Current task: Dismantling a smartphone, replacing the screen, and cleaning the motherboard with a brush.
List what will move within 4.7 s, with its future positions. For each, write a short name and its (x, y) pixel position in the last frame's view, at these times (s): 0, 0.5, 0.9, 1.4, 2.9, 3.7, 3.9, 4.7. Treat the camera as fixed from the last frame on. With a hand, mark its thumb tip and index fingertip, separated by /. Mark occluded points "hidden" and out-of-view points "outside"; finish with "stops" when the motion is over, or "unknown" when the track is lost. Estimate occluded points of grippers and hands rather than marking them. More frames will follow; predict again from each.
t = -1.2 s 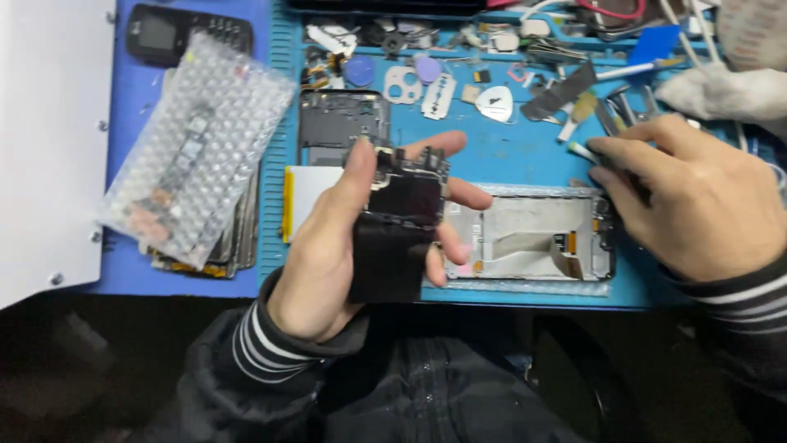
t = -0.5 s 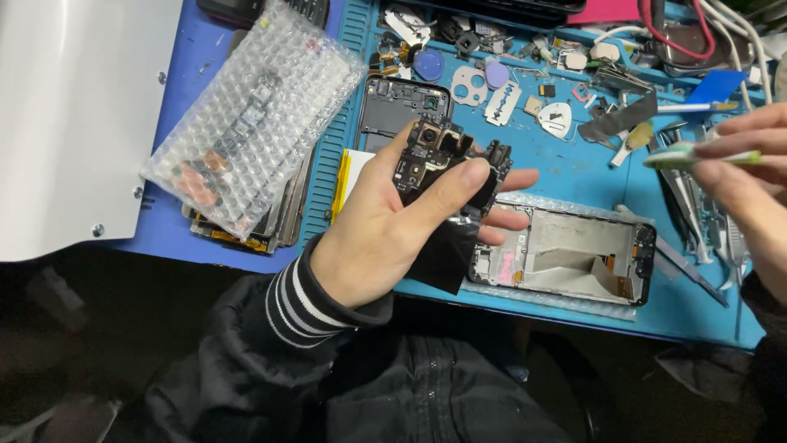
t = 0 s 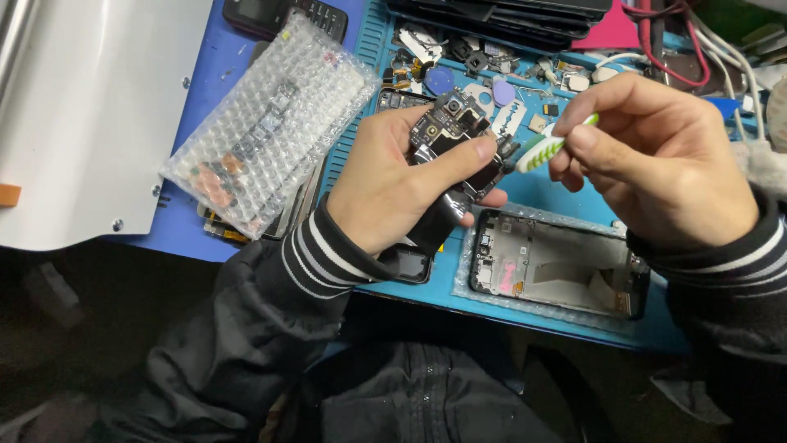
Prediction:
black phone motherboard: (455, 156) (460, 159) (463, 160) (467, 168) (503, 201) (514, 190) (512, 205) (508, 206)
green and white toothbrush: (553, 141) (572, 111) (556, 129) (592, 93) (552, 163) (575, 155) (578, 120) (611, 117)
left hand: (491, 152)/(487, 156) (491, 169)/(491, 166) (493, 174)/(493, 164) (495, 176)/(492, 174) (509, 185)/(500, 161) (504, 183)/(507, 179) (503, 193)/(504, 178) (506, 200)/(506, 182)
right hand: (588, 135)/(577, 116) (582, 143)/(574, 125) (582, 147)/(568, 137) (606, 102)/(606, 84) (591, 165)/(587, 145) (609, 141)/(597, 129) (589, 135)/(585, 121) (633, 113)/(632, 96)

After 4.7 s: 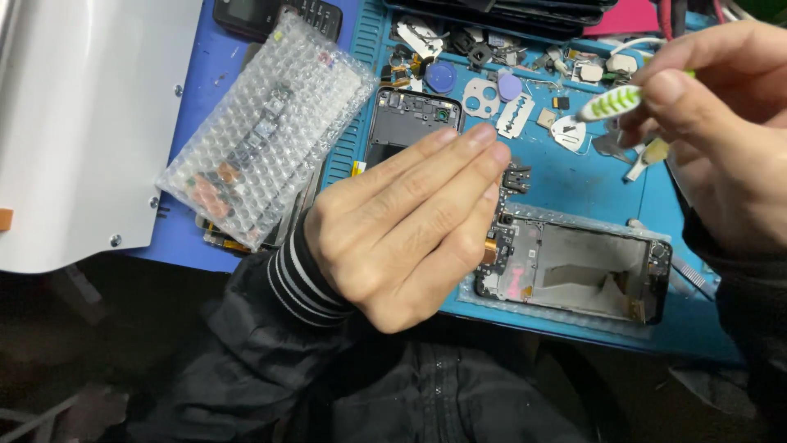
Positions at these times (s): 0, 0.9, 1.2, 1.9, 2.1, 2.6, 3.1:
black phone motherboard: (503, 207) (490, 194) (480, 182) (497, 192) (497, 191) (495, 191) (523, 192)
green and white toothbrush: (621, 100) (568, 157) (571, 126) (544, 192) (544, 192) (544, 192) hidden
left hand: (501, 200)/(500, 179) (483, 173)/(487, 167) (467, 170)/(473, 156) (494, 185)/(486, 171) (489, 179)/(483, 170) (488, 168)/(484, 173) (574, 219)/(535, 200)
right hand: (646, 92)/(645, 72) (588, 159)/(575, 148) (585, 124)/(576, 119) (553, 168)/(558, 121) (529, 178)/(534, 146) (546, 190)/(553, 155) (595, 225)/(606, 134)

